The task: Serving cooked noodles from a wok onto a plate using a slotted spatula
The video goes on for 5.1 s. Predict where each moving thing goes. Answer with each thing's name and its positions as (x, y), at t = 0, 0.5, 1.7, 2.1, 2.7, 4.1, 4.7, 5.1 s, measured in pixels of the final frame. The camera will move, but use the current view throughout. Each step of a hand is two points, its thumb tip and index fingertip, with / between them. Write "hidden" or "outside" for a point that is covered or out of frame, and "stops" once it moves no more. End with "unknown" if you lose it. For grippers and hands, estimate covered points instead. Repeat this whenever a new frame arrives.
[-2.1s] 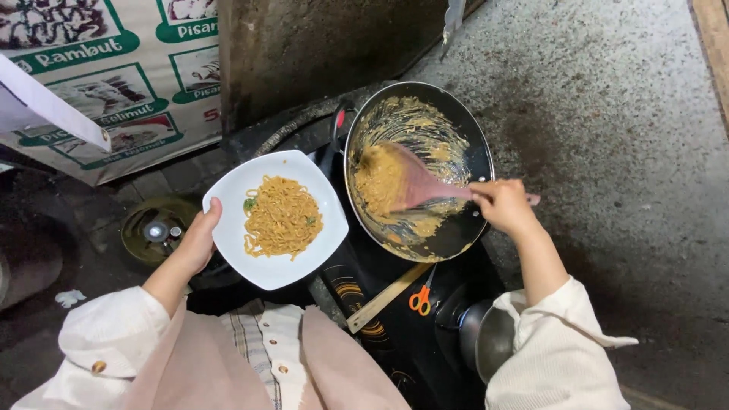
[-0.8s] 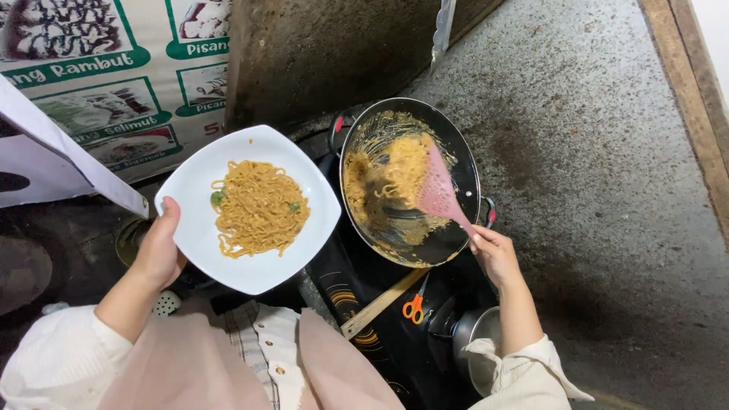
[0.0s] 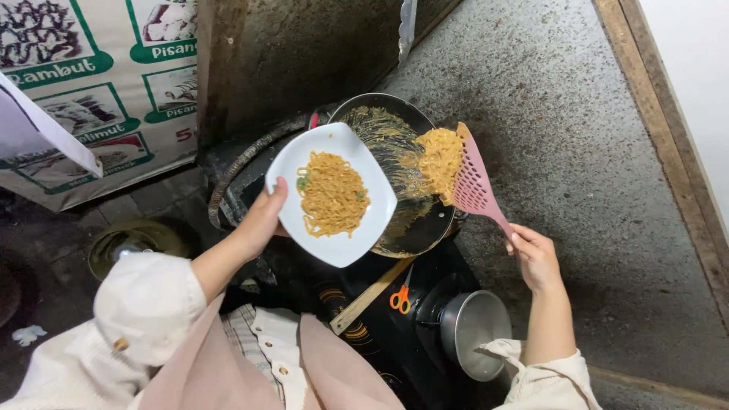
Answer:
white square plate of noodles: (330, 195) (353, 201) (351, 194) (313, 198) (220, 211) (273, 224) (273, 225) (265, 226)
pink slotted spatula: (476, 186) (426, 207) (468, 188) (501, 184) (430, 184) (388, 199) (338, 223) (322, 227)
left hand: (284, 175)/(304, 188) (308, 171)/(328, 187) (292, 169)/(318, 173) (247, 182)/(282, 186) (137, 210)/(172, 196) (218, 198)/(229, 195) (225, 195)/(232, 193) (211, 196)/(225, 194)
right hand: (511, 235)/(508, 224) (483, 235)/(488, 222) (545, 242)/(551, 234) (541, 229)/(545, 221) (464, 205)/(467, 207) (428, 217)/(427, 207) (391, 245)/(394, 236) (383, 253)/(384, 246)

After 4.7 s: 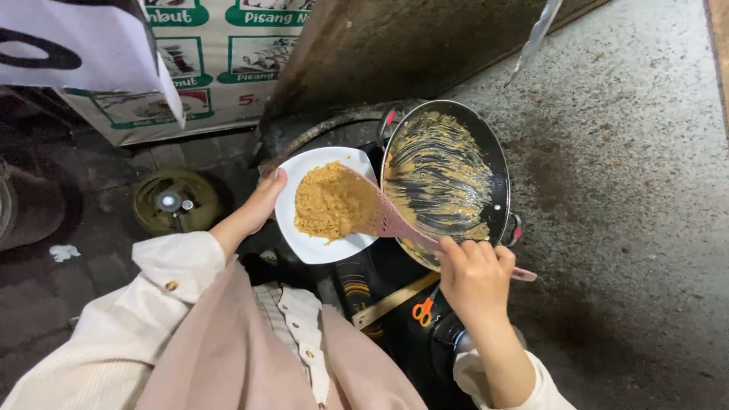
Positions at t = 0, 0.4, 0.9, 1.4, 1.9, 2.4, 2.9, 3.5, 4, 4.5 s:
white square plate of noodles: (327, 205) (321, 204) (315, 201) (316, 191) (300, 190) (274, 202) (242, 224) (260, 212) (300, 184) (304, 183)
pink slotted spatula: (390, 218) (376, 219) (388, 208) (491, 215) (484, 205) (493, 192) (445, 187) (464, 180) (465, 185) (467, 186)
left hand: (292, 165)/(293, 164) (281, 163)/(288, 164) (273, 157)/(283, 155) (265, 151)/(285, 153) (234, 156)/(262, 154) (184, 191)/(225, 169) (145, 207)/(196, 188) (180, 184)/(211, 168) (236, 156)/(255, 146) (246, 149)/(264, 148)
right hand: (439, 253)/(444, 245) (434, 259)/(437, 253) (447, 256)/(448, 248) (526, 274)/(523, 262) (510, 242)/(514, 239) (521, 232)/(525, 235) (479, 217)/(486, 217) (499, 220)/(505, 209) (508, 224)/(510, 213) (509, 222)/(513, 213)

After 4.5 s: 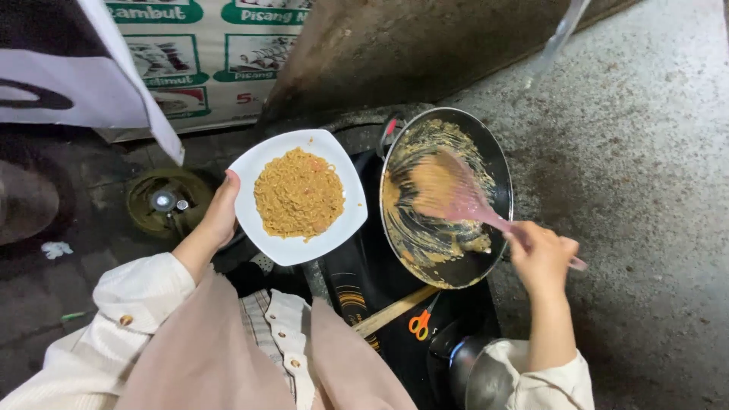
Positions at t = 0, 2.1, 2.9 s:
white square plate of noodles: (297, 197) outside outside
pink slotted spatula: (467, 200) (382, 307) outside
left hand: (236, 163)/(257, 158) outside unknown
right hand: (510, 238)/(514, 229) (427, 301)/(443, 275) outside

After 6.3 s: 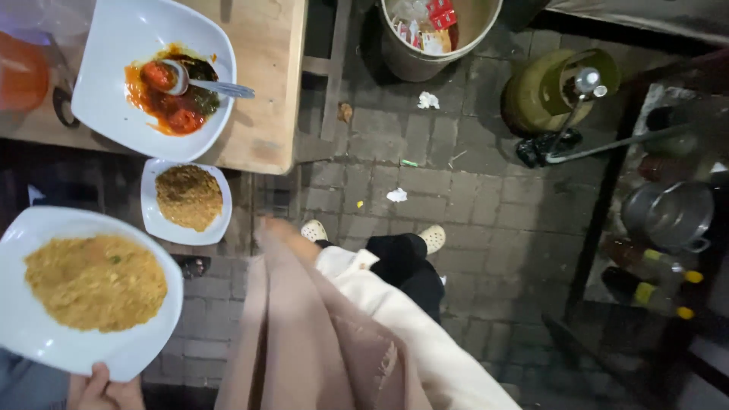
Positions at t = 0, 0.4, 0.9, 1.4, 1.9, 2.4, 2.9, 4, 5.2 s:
white square plate of noodles: (89, 292) (261, 213) outside outside outside outside outside outside outside
left hand: (101, 374)/(106, 366) (244, 295)/(233, 265) (654, 175)/(640, 129) outside outside outside outside outside outside
right hand: (255, 228)/(257, 231) (455, 236)/(451, 224) outside outside outside outside outside outside outside

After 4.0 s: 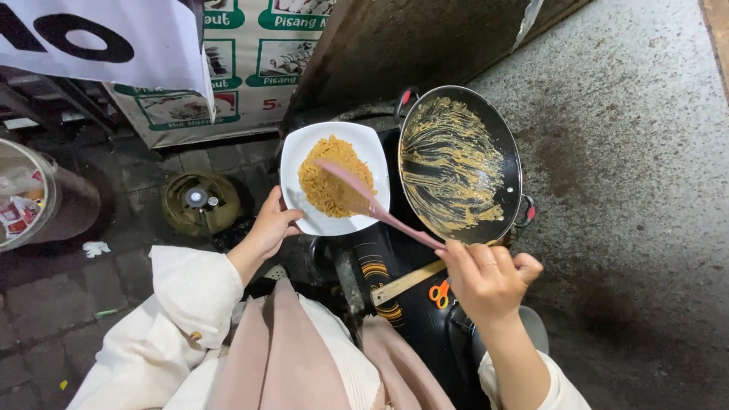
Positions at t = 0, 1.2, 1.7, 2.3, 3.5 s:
white square plate of noodles: (334, 179) (332, 181) (334, 169) (324, 170) (314, 174)
pink slotted spatula: (367, 202) (383, 199) (503, 191) (524, 180) (474, 181)
left hand: (303, 213)/(297, 187) (299, 217)/(292, 193) (301, 206)/(294, 182) (292, 205)/(285, 185) (282, 213)/(274, 188)
right hand: (445, 246)/(452, 248) (460, 244)/(468, 246) (545, 247)/(551, 250) (563, 197)/(572, 202) (526, 205)/(530, 215)

